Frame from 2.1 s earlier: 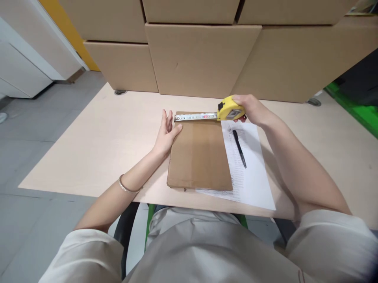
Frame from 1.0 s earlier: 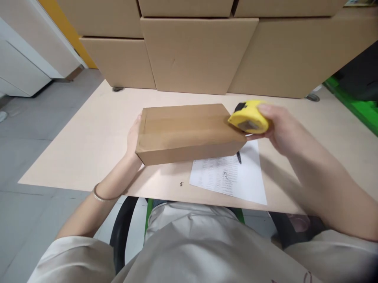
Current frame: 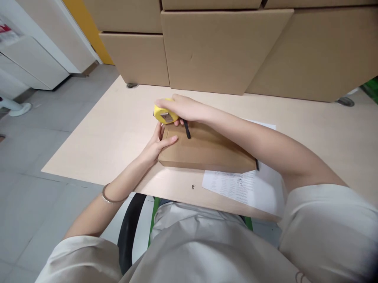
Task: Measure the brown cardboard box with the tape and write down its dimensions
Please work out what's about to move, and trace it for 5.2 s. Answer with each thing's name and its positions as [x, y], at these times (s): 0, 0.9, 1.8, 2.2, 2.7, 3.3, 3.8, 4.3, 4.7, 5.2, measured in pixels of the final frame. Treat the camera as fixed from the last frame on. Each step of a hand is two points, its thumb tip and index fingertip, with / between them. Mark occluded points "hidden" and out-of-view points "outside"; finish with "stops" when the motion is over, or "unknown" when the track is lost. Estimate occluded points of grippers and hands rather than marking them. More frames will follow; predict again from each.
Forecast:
yellow tape measure: [165, 112] [264, 118] [263, 119] [264, 119] [224, 114] [206, 128] [210, 130] stops
black pen: [258, 164] [258, 164] [258, 164] [258, 164] [258, 164] [255, 154] [254, 148] [277, 126] [308, 137] [305, 138]
left hand: [180, 136]/[173, 115] [176, 135]/[166, 112] [178, 133]/[163, 115] [179, 133]/[161, 116] [181, 134]/[177, 122] [180, 134]/[176, 120] [180, 135]/[172, 121] [179, 135]/[172, 123] [180, 134]/[172, 122] [178, 134]/[163, 115]
right hand: [143, 102]/[164, 117] [262, 110]/[258, 120] [262, 107]/[258, 119] [261, 107]/[259, 120] [218, 108]/[219, 108] [197, 136]/[199, 111] [250, 145]/[256, 155] [264, 130]/[271, 136] [256, 139]/[270, 141] [253, 145]/[268, 147]

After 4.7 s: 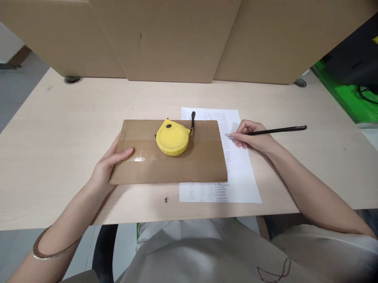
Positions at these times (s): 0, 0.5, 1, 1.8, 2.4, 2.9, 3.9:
black pen: [272, 131] [269, 131] [269, 131] [270, 129] [272, 129] [271, 130] [227, 139]
left hand: [138, 145]/[132, 127] [137, 145]/[117, 121] [138, 145]/[129, 124] stops
right hand: [226, 134]/[240, 135] [224, 142]/[238, 141] [224, 143]/[239, 141] [224, 142]/[241, 140] [224, 142]/[241, 140] [224, 141]/[242, 140] [223, 145]/[242, 154]

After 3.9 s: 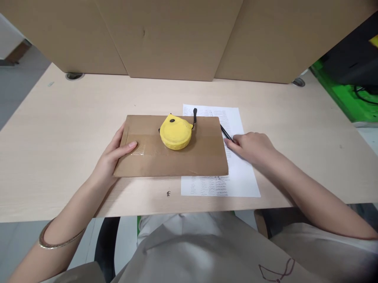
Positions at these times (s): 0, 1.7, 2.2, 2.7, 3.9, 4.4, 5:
brown cardboard box: [172, 148] [184, 134] [184, 140] [187, 142] hidden hidden [185, 156]
yellow tape measure: [175, 132] [214, 70] [200, 46] [188, 65] [250, 78] [190, 101] [190, 111]
black pen: [228, 136] hidden [224, 146] stops
left hand: [139, 140]/[134, 120] [198, 224]/[156, 174] [153, 118]/[131, 75] [171, 107]/[165, 66] unknown
right hand: [224, 142]/[243, 150] [233, 47]/[199, 71] outside/[188, 48] [167, 25]/[179, 68] [255, 48]/[236, 82] [181, 64]/[186, 102] [174, 89]/[186, 110]

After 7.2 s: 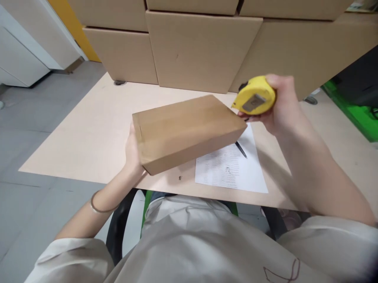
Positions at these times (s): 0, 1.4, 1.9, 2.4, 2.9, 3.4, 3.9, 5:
brown cardboard box: [186, 132] [191, 144] [190, 143] [190, 143] [190, 145] [189, 143] [186, 143] [185, 143]
yellow tape measure: [255, 97] [187, 114] [244, 120] [242, 119] [225, 106] [190, 111] [195, 134] [195, 134]
black pen: [240, 148] [240, 148] [240, 148] [240, 148] [240, 148] [240, 148] [240, 148] [272, 128]
left hand: [133, 118]/[152, 117] [161, 138]/[150, 114] [162, 136]/[149, 115] [162, 135]/[150, 115] [162, 137]/[148, 116] [162, 136]/[150, 118] [163, 135]/[158, 118] [164, 132]/[157, 119]
right hand: [257, 78]/[243, 91] [174, 99]/[185, 115] [241, 111]/[237, 125] [239, 108]/[237, 123] [218, 96]/[221, 112] [177, 114]/[187, 108] [233, 132]/[248, 139] [235, 140]/[249, 141]

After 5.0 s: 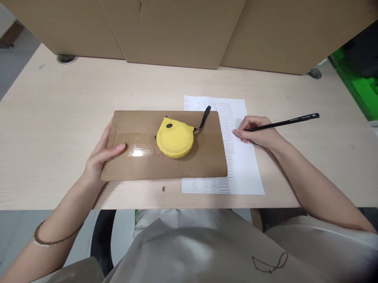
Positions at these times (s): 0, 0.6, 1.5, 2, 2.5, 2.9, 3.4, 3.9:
black pen: [279, 123] [278, 123] [280, 123] [278, 123] [280, 122] [281, 121] [276, 114] [235, 133]
right hand: [227, 135]/[244, 134] [228, 135]/[245, 134] [229, 133]/[246, 133] [229, 134]/[246, 133] [229, 134]/[247, 134] [228, 134]/[247, 134] [230, 130]/[252, 134] [231, 128]/[244, 139]

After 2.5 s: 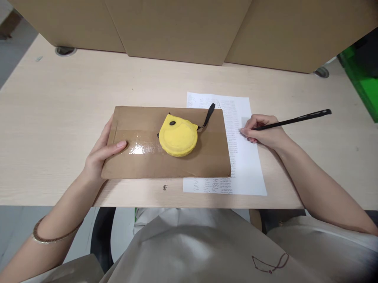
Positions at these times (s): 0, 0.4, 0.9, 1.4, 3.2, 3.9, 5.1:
brown cardboard box: [168, 142] [168, 142] [168, 142] [170, 142] [176, 160] [188, 143] [132, 150]
yellow tape measure: [178, 135] [178, 135] [178, 135] [178, 135] [233, 45] hidden [304, 51]
black pen: [288, 121] [289, 120] [283, 113] [238, 130] [238, 135] stops
left hand: [127, 138]/[121, 112] [127, 138]/[121, 113] [129, 137]/[123, 112] [130, 139]/[126, 113] [141, 245]/[152, 173] [173, 98]/[162, 43] [115, 107]/[127, 93]
right hand: [232, 133]/[251, 133] [232, 133]/[251, 133] [234, 129]/[256, 133] [235, 127]/[247, 138] [231, 12]/[215, 45] unknown

